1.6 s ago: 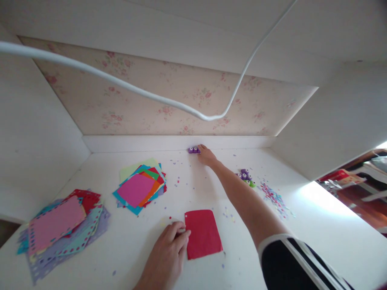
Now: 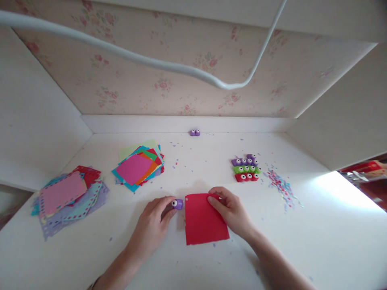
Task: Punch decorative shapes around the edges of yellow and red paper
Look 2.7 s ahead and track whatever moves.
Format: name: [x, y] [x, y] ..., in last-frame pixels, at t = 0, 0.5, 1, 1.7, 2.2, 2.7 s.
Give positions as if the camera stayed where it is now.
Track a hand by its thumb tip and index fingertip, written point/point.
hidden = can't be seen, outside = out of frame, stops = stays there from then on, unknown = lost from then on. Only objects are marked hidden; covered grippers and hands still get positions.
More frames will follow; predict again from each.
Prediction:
red paper square: [205, 218] [203, 218] [203, 219] [198, 224] [198, 226] [198, 228]
left hand: [174, 209]/[176, 199] [176, 211]/[178, 201] [177, 212]/[179, 202] [179, 215]/[182, 204] [178, 215]/[181, 205] [178, 212]/[182, 204]
right hand: [210, 197]/[209, 196] [208, 197]/[207, 196] [208, 198]/[207, 197] [203, 210]/[197, 204] stops

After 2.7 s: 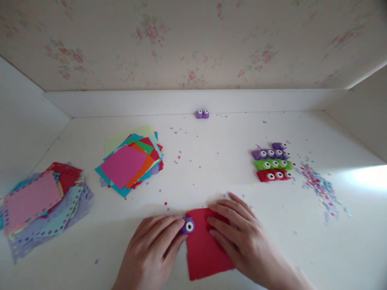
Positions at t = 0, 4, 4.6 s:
red paper square: [209, 243] [205, 239] [208, 233]
small purple craft punch: [188, 226] [271, 145] [271, 146]
left hand: [181, 233]/[187, 221] [257, 141]/[271, 136] [201, 117]/[212, 112]

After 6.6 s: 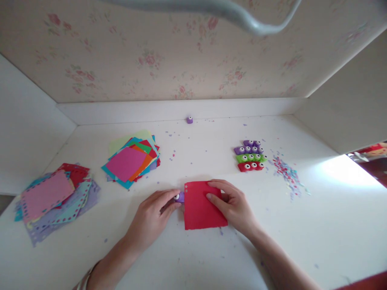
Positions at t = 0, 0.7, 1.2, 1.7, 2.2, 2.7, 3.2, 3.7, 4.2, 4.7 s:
red paper square: [204, 205] [205, 207] [205, 209] [198, 216] [200, 217] [200, 216] [199, 216] [200, 215] [200, 216] [203, 219]
small purple craft punch: [180, 197] [180, 198] [182, 199] [183, 201] [184, 203] [184, 203] [184, 202] [187, 202] [185, 204] [161, 196]
left hand: [177, 203]/[181, 192] [178, 204]/[181, 194] [178, 205]/[183, 195] [179, 209]/[182, 194] [178, 208]/[183, 201] [178, 207]/[183, 201] [179, 210]/[185, 198] [185, 198]/[186, 202] [184, 200]/[186, 205] [166, 198]/[163, 190]
right hand: [210, 193]/[207, 186] [210, 194]/[207, 187] [209, 195]/[206, 189] [208, 206]/[200, 197] [209, 206]/[198, 199] [209, 207]/[199, 198] [209, 206]/[198, 199] [208, 204]/[199, 200] [208, 209]/[200, 203] [209, 211]/[202, 205]

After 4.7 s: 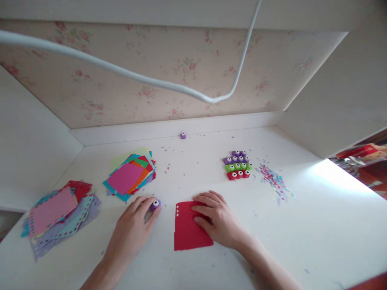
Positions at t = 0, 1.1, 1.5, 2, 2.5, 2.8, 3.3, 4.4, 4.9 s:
red paper square: [192, 226] [194, 221] [194, 221] [194, 220] [201, 209] [197, 211] [195, 220] [190, 223] [189, 223]
small purple craft punch: [155, 205] [217, 164] [231, 154] stops
small purple craft punch: [183, 135] [183, 135] [183, 135] [178, 156] [170, 186] [166, 215] [171, 218] [174, 221] [174, 217]
right hand: [198, 217]/[191, 212] [197, 214]/[194, 209] [197, 215]/[193, 205] [203, 211]/[199, 203] [210, 194]/[208, 197] [204, 204]/[203, 197] [199, 209]/[198, 203] [200, 216]/[192, 208] [196, 218]/[188, 215]

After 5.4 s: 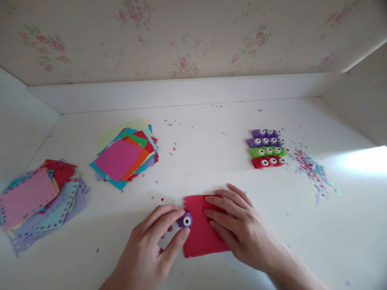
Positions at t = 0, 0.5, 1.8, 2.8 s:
red paper square: [206, 226] [207, 227] [212, 236] [212, 236]
small purple craft punch: [186, 220] [190, 222] [244, 138] [286, 141]
left hand: [183, 228]/[187, 213] [187, 214]/[185, 224] [245, 140]/[245, 134] [191, 202]/[194, 197]
right hand: [217, 221]/[204, 216] [217, 221]/[205, 217] [219, 228]/[212, 224] [243, 199]/[234, 205]

